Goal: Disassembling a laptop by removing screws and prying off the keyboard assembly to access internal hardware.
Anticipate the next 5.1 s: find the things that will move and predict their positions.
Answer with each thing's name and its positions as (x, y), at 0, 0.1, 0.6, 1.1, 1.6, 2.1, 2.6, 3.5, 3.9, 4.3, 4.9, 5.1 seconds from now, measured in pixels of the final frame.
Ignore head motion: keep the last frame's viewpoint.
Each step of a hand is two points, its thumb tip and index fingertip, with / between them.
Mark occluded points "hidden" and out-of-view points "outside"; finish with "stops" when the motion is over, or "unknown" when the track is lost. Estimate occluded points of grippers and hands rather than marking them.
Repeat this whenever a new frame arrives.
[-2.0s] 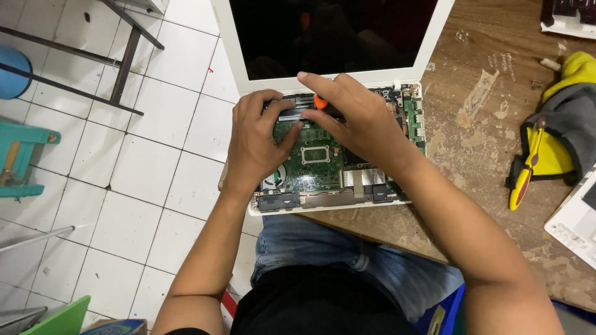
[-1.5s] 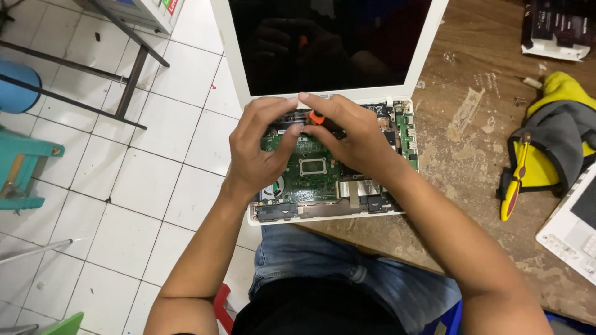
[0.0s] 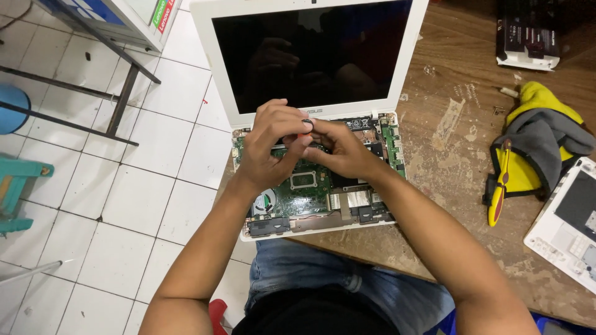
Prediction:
left hand: (310, 137)/(309, 127) (315, 140)/(308, 128) (316, 137)/(306, 124) (310, 136)/(299, 125) (308, 136)/(299, 126) (309, 137)/(296, 127) (307, 138)/(300, 128) (298, 137)/(300, 127) (296, 138)/(301, 124) (299, 141)/(296, 126) (300, 135)/(303, 119) (307, 137)/(301, 121)

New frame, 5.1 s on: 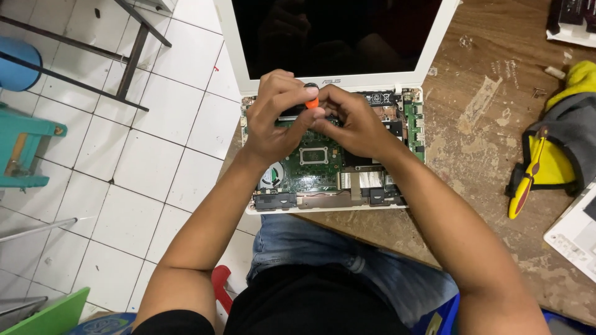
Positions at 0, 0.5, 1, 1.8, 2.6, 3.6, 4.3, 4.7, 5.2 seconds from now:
left hand: (322, 109)/(317, 90) (314, 102)/(322, 88) (331, 111)/(319, 89) (312, 106)/(318, 86) (316, 114)/(326, 88) (312, 116)/(306, 78) (321, 113)/(321, 105) (324, 121)/(317, 103) (330, 124)/(318, 107)
right hand: (310, 124)/(307, 109) (317, 115)/(302, 110) (309, 122)/(312, 106) (313, 116)/(305, 106) (308, 123)/(305, 112) (319, 118)/(307, 115) (311, 126)/(299, 120) (304, 128)/(301, 126) (311, 129)/(310, 115)

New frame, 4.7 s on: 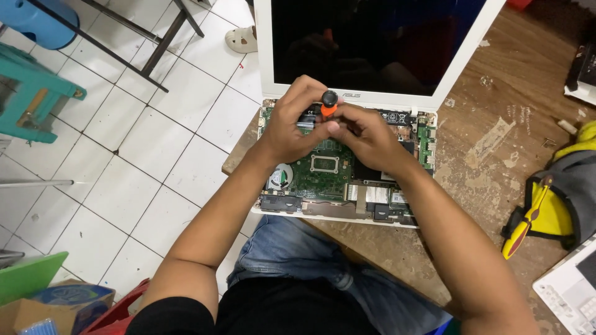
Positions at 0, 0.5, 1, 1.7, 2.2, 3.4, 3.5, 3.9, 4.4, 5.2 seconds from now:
orange and black screwdriver: (329, 109) (331, 116) (331, 118) (341, 108) (339, 117) (328, 108) (327, 109) (329, 109) (325, 107) (324, 113)
left hand: (340, 124)/(336, 107) (345, 129)/(336, 111) (346, 129)/(333, 116) (337, 114)/(345, 107) (348, 127)/(342, 104) (337, 119)/(333, 91) (338, 121)/(332, 92) (330, 116)/(336, 95) (332, 115)/(331, 96) (335, 120)/(327, 102)
right hand: (319, 128)/(317, 126) (324, 131)/(327, 118) (326, 132)/(326, 117) (333, 129)/(321, 114) (327, 131)/(326, 116) (332, 128)/(320, 118) (327, 135)/(321, 118) (333, 124)/(322, 119) (328, 131)/(319, 118) (325, 134)/(317, 119)

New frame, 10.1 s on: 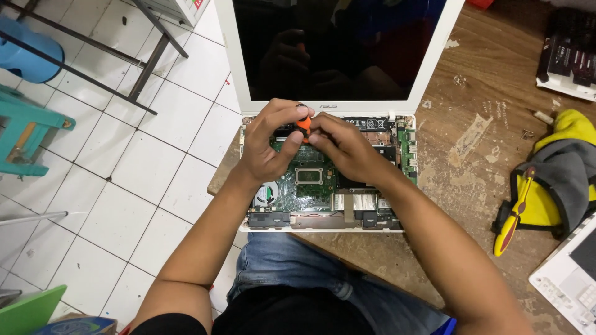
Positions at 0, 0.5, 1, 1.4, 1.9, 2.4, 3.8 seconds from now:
right hand: (308, 139)/(301, 134) (311, 140)/(302, 138) (310, 142)/(303, 134) (307, 141)/(299, 134) (310, 139)/(296, 132) (312, 136)/(294, 124) (334, 112)/(303, 122)

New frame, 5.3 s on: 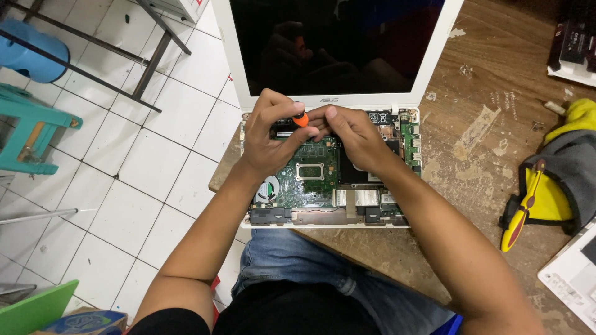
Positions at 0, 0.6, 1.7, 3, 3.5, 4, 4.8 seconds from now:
left hand: (314, 129)/(302, 104) (311, 124)/(300, 104) (309, 125)/(299, 105) (312, 129)/(301, 111) (306, 124)/(307, 106) (311, 131)/(299, 113) (303, 130)/(308, 114)

